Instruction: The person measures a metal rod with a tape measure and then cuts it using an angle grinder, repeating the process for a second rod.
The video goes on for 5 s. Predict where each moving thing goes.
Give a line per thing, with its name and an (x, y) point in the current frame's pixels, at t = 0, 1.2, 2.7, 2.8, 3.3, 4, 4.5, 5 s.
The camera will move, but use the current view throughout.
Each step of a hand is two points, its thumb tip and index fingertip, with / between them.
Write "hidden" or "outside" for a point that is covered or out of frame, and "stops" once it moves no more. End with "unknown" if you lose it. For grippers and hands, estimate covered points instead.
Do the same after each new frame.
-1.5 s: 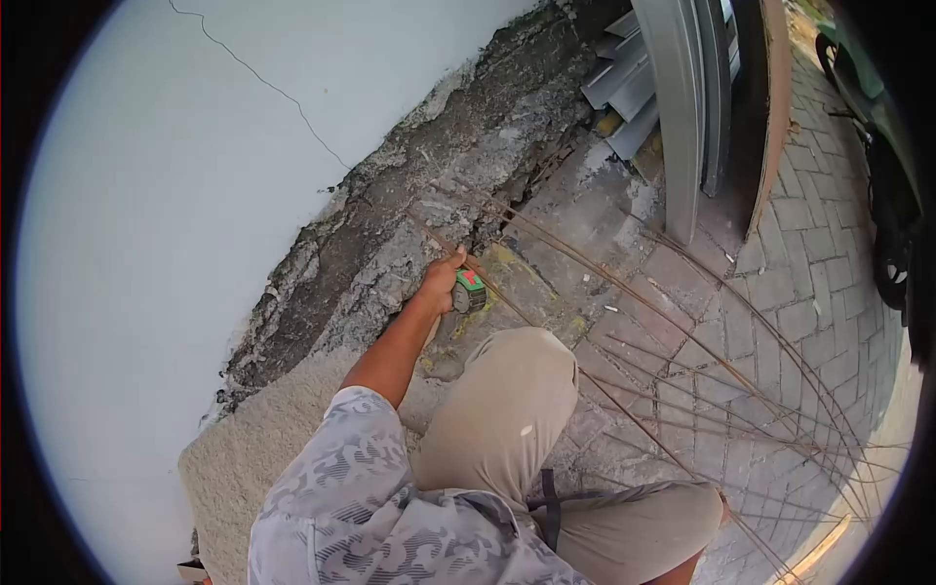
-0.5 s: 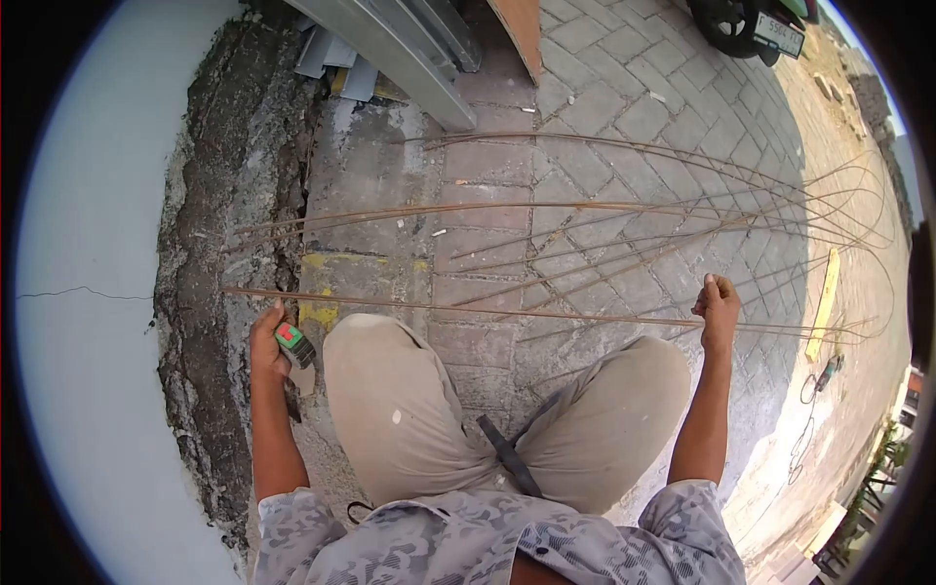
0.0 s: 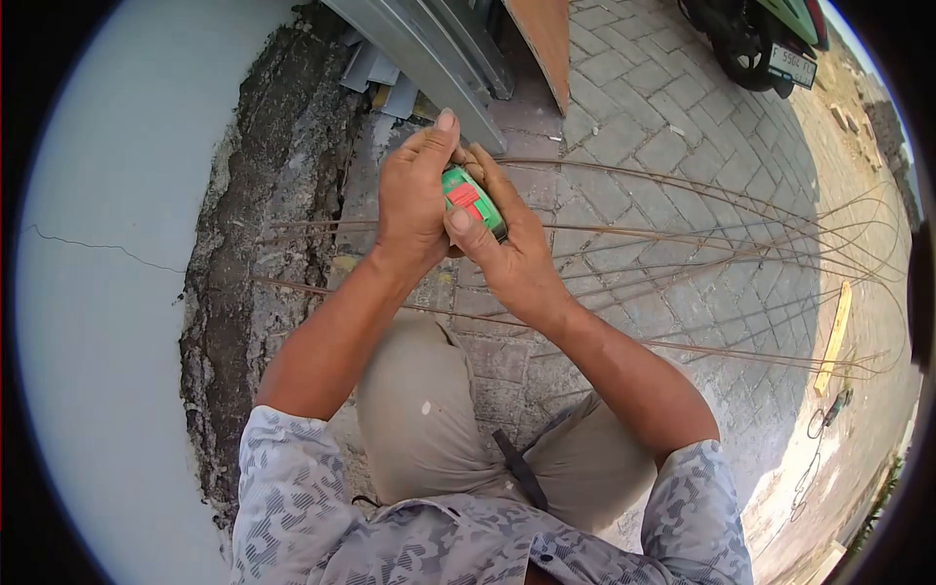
green tape measure with yellow blade: (472, 203) (500, 226) (496, 287) (481, 289) (452, 296) (436, 297) (448, 303) (458, 311)
long bent rusty metal rod: (490, 320) (490, 320) (490, 320) (373, 307) (363, 293) (492, 325) (504, 328) (505, 329)
left hand: (435, 118)/(450, 154) (488, 207)/(484, 209) (322, 289)/(330, 288) (324, 286)/(331, 287) (323, 279)/(329, 278) (325, 284)/(331, 277) (326, 289)/(332, 281) (324, 293)/(330, 283)
right hand: (454, 220)/(475, 155) (481, 243)/(498, 196) (486, 295)/(492, 286) (471, 295)/(477, 286) (438, 292)/(443, 288) (419, 297)/(429, 298) (425, 300)/(432, 308) (431, 305)/(437, 313)

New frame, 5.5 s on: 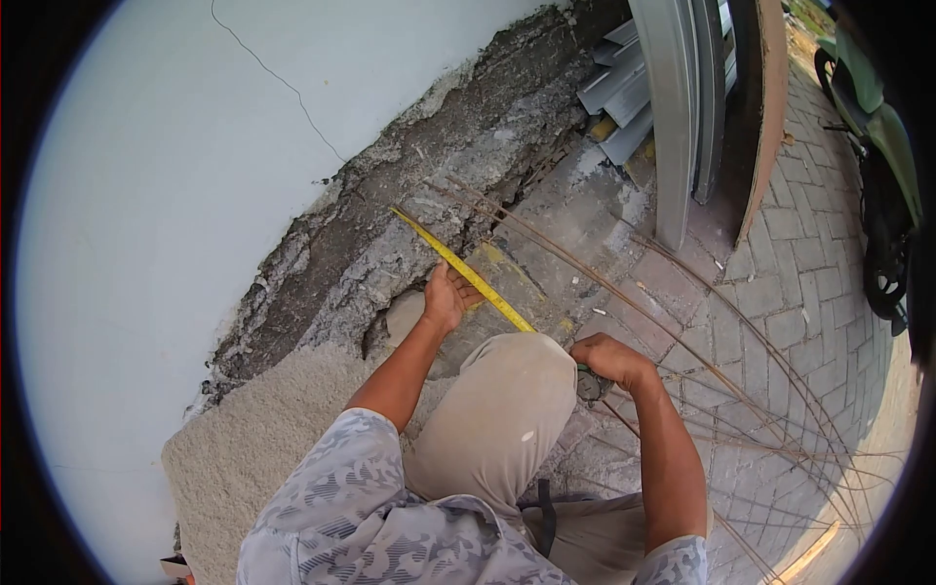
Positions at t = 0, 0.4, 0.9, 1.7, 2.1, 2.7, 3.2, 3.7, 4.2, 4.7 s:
left hand: (441, 258)/(474, 268) (436, 254)/(475, 267) (443, 250)/(471, 267) (445, 250)/(471, 270) (446, 250)/(472, 270) (450, 251)/(474, 270) (452, 250)/(472, 268) (457, 245)/(481, 266) (454, 250)/(479, 271) (450, 252)/(477, 271)

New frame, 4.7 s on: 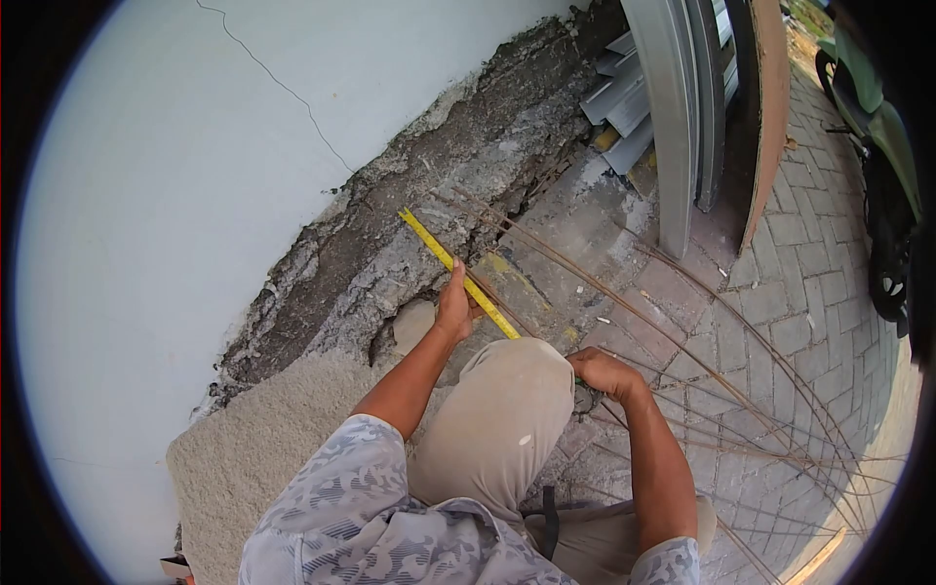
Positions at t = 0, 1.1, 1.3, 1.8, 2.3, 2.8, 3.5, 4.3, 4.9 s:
green tape measure with yellow blade: (584, 390) (594, 402) (627, 430) (694, 494) (735, 541) outside hidden hidden hidden
long bent rusty metal rod: (616, 415) (629, 428) (741, 529) (698, 476) stops
left hand: (456, 260)/(482, 280) (466, 265)/(487, 284) (468, 264)/(487, 282) (462, 256)/(475, 278) (495, 265)/(480, 284) (733, 456)/(674, 452) unknown
right hand: (563, 366)/(558, 376) (580, 392)/(579, 387) (610, 425)/(611, 414) (692, 504)/(690, 488) (739, 554)/(741, 538) unknown

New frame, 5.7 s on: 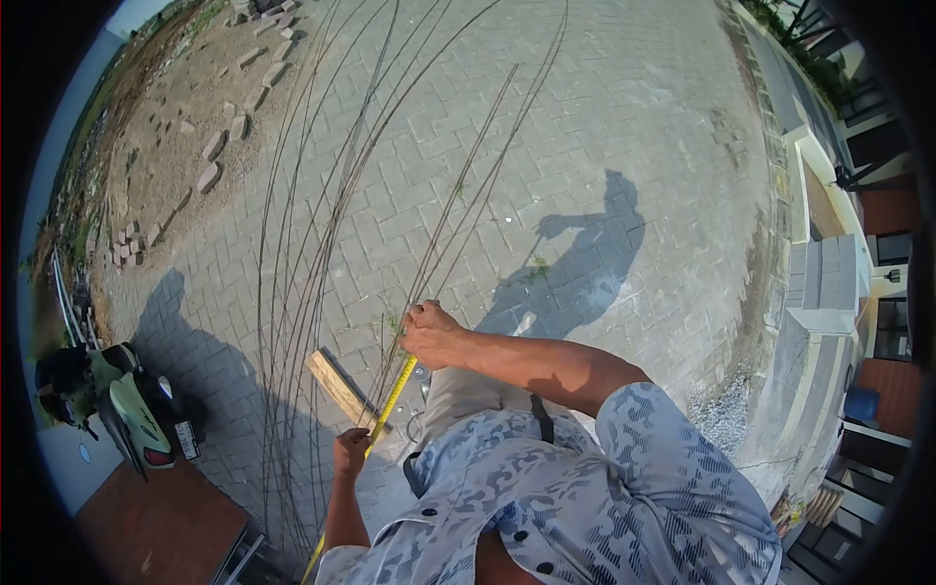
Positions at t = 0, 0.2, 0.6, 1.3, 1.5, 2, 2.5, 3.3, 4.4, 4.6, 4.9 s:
green tape measure with yellow blade: (417, 351) (433, 301) (473, 151) (515, 76) (518, 65) (514, 88) (513, 111) (548, 73) (600, 4) outside outside
small white chalk piece: hidden hidden hidden (507, 183) (507, 183) (507, 183) (505, 213) (577, 202) hidden hidden hidden
left hand: (368, 440)/(365, 432) (377, 410)/(373, 402) (384, 292)/(370, 283) (592, 198)/(582, 213) (602, 181)/(594, 195) (539, 202)/(534, 212) (510, 216)/(503, 226) (579, 208)/(579, 215) (719, 126)/(721, 127) (732, 111)/(733, 111) (718, 81)/(718, 82)
right hand: (423, 348)/(422, 342) (440, 294)/(437, 288) (480, 148)/(473, 150) (522, 82)/(505, 83) (525, 70)/(510, 71) (519, 91)/(507, 92) (516, 114)/(505, 114) (554, 78)/(542, 78) (606, 7)/(595, 7) (609, 2)/(599, 1) outside

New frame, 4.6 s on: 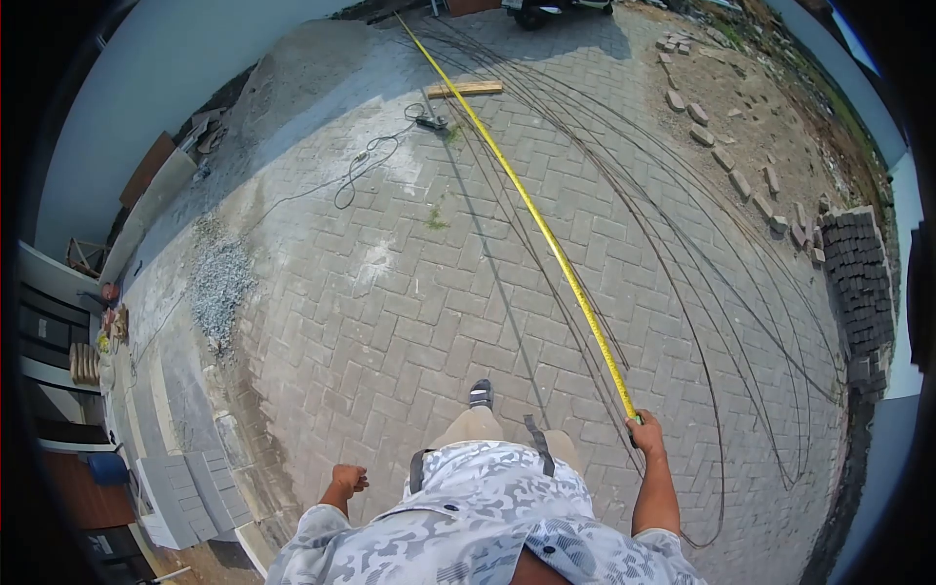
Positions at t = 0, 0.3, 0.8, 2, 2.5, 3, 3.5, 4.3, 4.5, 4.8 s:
green tape measure with yellow blade: (635, 426) (652, 463) (666, 522) (682, 538) (692, 527) (699, 512) (699, 506) (658, 479) (645, 472) (636, 474)
small white chalk piece: hidden hidden (448, 549) outside hidden hidden hidden (627, 437) (614, 433) (609, 435)
left hand: (366, 468)/(365, 472) (413, 501)/(412, 502) (441, 538)/(439, 536) outside outside/(590, 579) (610, 576)/(605, 567) outside (621, 441)/(621, 434) (608, 435)/(608, 429) (603, 436)/(602, 430)
right hand: (627, 421)/(637, 413) (647, 460)/(655, 450) (660, 524)/(669, 513) (676, 543)/(684, 531) (686, 531)/(693, 521) (693, 515)/(699, 505) (693, 509)/(699, 498) (654, 479)/(657, 473) (642, 473)/(645, 467) (634, 475)/(636, 469)

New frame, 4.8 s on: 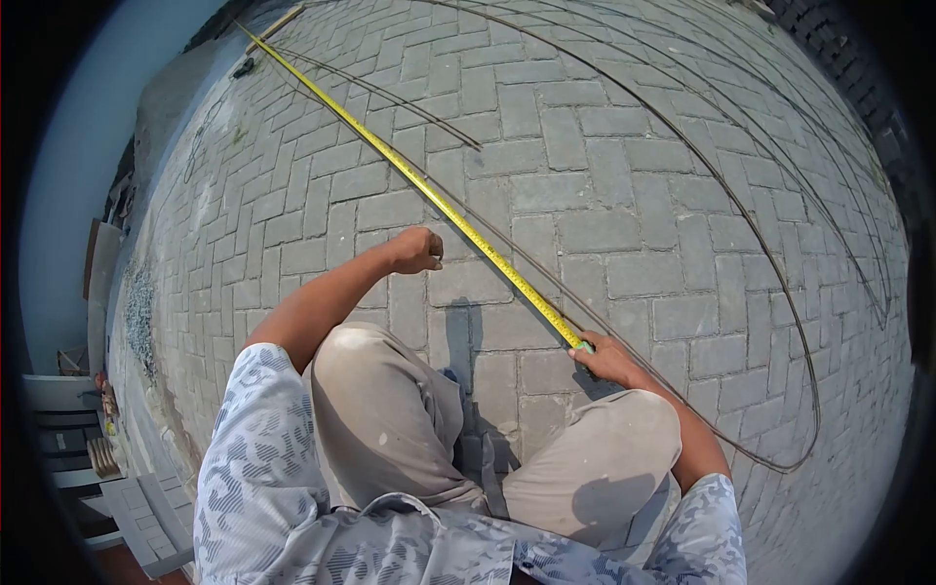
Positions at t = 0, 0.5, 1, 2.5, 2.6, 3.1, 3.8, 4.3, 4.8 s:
green tape measure with yellow blade: (584, 352) (582, 348) (582, 348) (682, 425) (682, 426) (681, 426) (682, 425) (681, 425) (661, 449)
long bent rusty metal rod: (548, 275) (548, 275) (548, 275) (548, 275) (548, 275) (548, 275) (548, 275) (548, 275) (692, 373)
small white chalk piece: (437, 259) (476, 268) (479, 269) (476, 268) (493, 263) (647, 344) hidden hidden hidden
left hand: (437, 271)/(436, 260) (472, 278)/(475, 267) (471, 279)/(476, 271) (471, 275)/(475, 267) (490, 272)/(495, 263) (643, 346)/(647, 341) (650, 342)/(650, 344) (651, 342)/(653, 344) (638, 367)/(638, 367)
right hand: (572, 353)/(582, 341) (571, 353)/(582, 339) (572, 355)/(584, 337) (670, 434)/(680, 418) (669, 435)/(680, 420) (667, 437)/(678, 421) (668, 435)/(679, 420) (667, 435)/(676, 421) (653, 451)/(661, 437)

